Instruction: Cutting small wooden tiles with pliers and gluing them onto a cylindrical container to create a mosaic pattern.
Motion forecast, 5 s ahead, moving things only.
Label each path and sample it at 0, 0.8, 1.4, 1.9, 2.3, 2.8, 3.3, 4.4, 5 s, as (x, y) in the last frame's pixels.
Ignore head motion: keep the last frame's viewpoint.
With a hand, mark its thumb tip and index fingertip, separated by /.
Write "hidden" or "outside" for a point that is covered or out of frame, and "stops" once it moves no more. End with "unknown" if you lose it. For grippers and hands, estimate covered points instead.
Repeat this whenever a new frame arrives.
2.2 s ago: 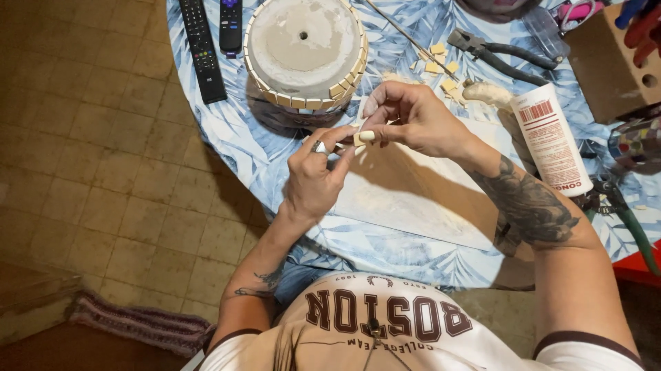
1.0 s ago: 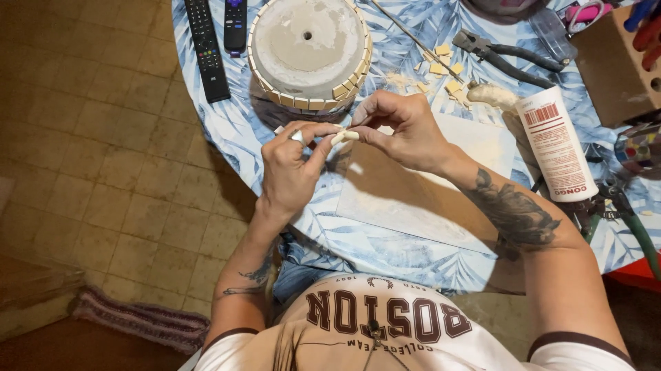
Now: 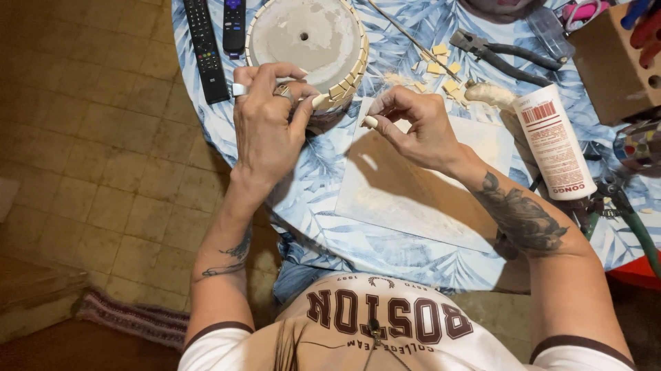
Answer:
green-handled cutting pliers: (613, 213) (613, 213) (613, 213) (613, 213) (613, 213) (613, 213) (613, 213) (613, 213) (548, 191)
left hand: (316, 95)/(310, 97) (310, 93)/(310, 94) (311, 93)/(310, 94) (386, 135)/(387, 135) (312, 101)/(313, 101) (315, 95)/(315, 96) (320, 95)/(319, 96) (311, 96)/(313, 98) (316, 93)/(316, 99)
right hand: (367, 119)/(369, 118) (375, 128)/(378, 125) (375, 130)/(378, 129) (466, 196)/(467, 188) (416, 179)/(417, 179) (399, 184)/(396, 181) (407, 193)/(404, 190) (566, 248)/(615, 231) (613, 245)/(609, 236)

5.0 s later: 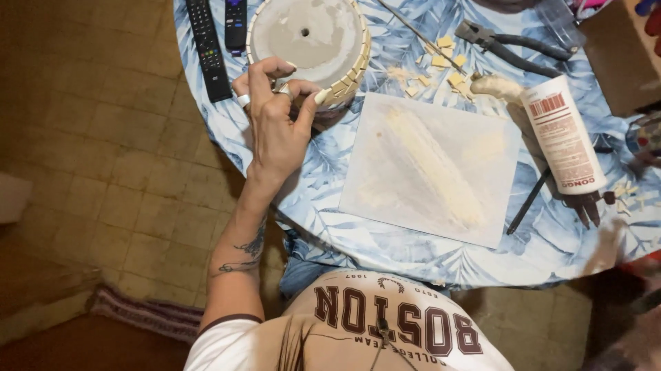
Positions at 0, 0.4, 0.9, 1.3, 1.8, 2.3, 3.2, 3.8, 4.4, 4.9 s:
small pale yellow tile: (325, 93) (363, 112) (428, 87) (436, 88) (452, 78) (451, 79) (468, 52) (468, 78) (323, 90) (319, 98)
green-handled cutting pliers: (551, 188) (513, 175) (455, 127) (462, 128) (481, 118) (481, 117) (489, 94) (530, 130) (625, 216) (625, 224)
left hand: (315, 91)/(316, 97) (358, 112)/(349, 112) (419, 83)/(421, 86) (425, 85)/(428, 85) (444, 75)/(447, 75) (444, 76)/(446, 81) (462, 45)/(465, 49) (458, 75)/(462, 77) (315, 84)/(313, 87) (319, 96)/(312, 83)
right hand: (623, 241)/(618, 232) (482, 198)/(476, 164) (451, 155)/(454, 127) (455, 154)/(458, 126) (473, 139)/(474, 120) (473, 140)/(476, 119) (484, 125)/(490, 122) (502, 150)/(529, 124) (594, 204)/(654, 205) (603, 206)/(638, 212)

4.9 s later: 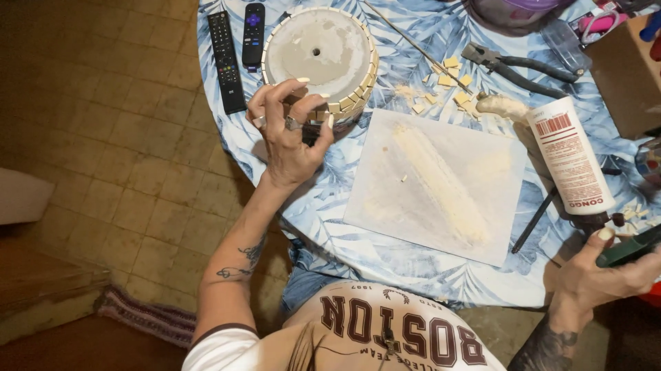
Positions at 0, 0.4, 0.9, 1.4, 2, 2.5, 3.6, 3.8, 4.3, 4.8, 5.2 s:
small pale yellow tile: (328, 115) (333, 117) (333, 116) (333, 115) (332, 116) (333, 116) (343, 125) (414, 127) (454, 112) stops
green-handled cutting pliers: (630, 248) (631, 248) (629, 248) (629, 247) (628, 247) (627, 246) (639, 252) (629, 224) (496, 146) (491, 145) (489, 146)
left hand: (329, 114)/(322, 102) (331, 116)/(325, 108) (329, 119)/(325, 110) (327, 117)/(324, 108) (326, 118)/(327, 108) (327, 118)/(324, 110) (337, 125)/(338, 130) (403, 131)/(412, 116) (445, 113)/(451, 102) (447, 116)/(452, 107) (444, 121)/(449, 111)
right hand: (610, 229)/(646, 237) (607, 229)/outside (606, 229)/(654, 230) (604, 229)/(654, 232) (603, 230)/(658, 231) (603, 229)/(655, 231) (616, 233)/outside (610, 220)/(626, 211) (512, 171)/(515, 141) (508, 169)/(506, 137) (504, 168)/(502, 139)

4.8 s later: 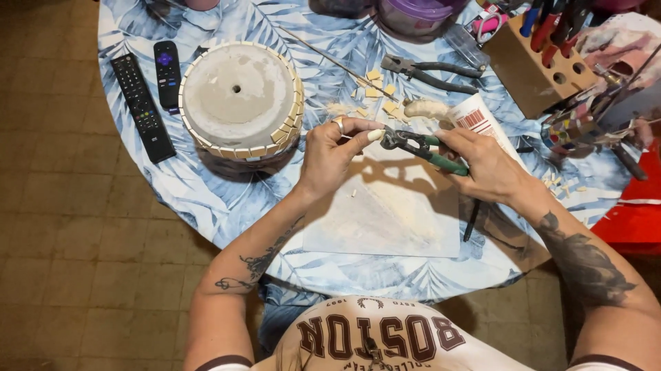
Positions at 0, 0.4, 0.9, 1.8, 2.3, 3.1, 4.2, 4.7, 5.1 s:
small pale yellow tile: (383, 131) (384, 133) (381, 135) (376, 139) (377, 141) (373, 142) stops
green-handled cutting pliers: (423, 148) (420, 148) (417, 150) (415, 154) (416, 155) (410, 157) (404, 159) stops
left hand: (377, 133)/(379, 124) (375, 138)/(378, 128) (375, 137)/(378, 130) (369, 136)/(372, 149) (369, 138)/(372, 154) (367, 141)/(370, 161) (363, 141)/(366, 161) stops
right hand: (443, 168)/(435, 139) (440, 168)/(432, 141) (435, 164)/(431, 143) (436, 168)/(430, 147) (431, 170)/(439, 161) (430, 174)/(436, 164) (424, 175)/(424, 156) (423, 175)/(427, 162) (427, 178)/(421, 154)

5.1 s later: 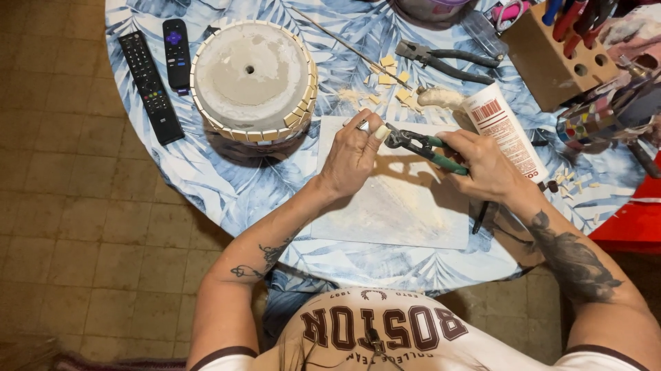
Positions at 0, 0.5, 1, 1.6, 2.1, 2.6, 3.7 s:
small pale yellow tile: (386, 132) (387, 135) (396, 144) hidden hidden hidden (403, 199)
green-handled cutting pliers: (426, 148) (428, 152) (558, 157) (608, 229) stops
white sandpaper sheet: (391, 184) (391, 184) (391, 184) (391, 184) (395, 172) (413, 111) (390, 182)
left hand: (380, 129)/(378, 147) (383, 130)/(381, 149) (396, 141)/(383, 156) (345, 193)/(340, 213) (330, 202)/(328, 215) (302, 217)/(308, 223) (398, 192)/(388, 207)
right hand: (440, 168)/(435, 142) (439, 172)/(436, 150) (539, 175)/(559, 147) (553, 201)/(595, 191) (424, 234)/(425, 231) (491, 127)/(491, 132) (429, 191)/(414, 203)

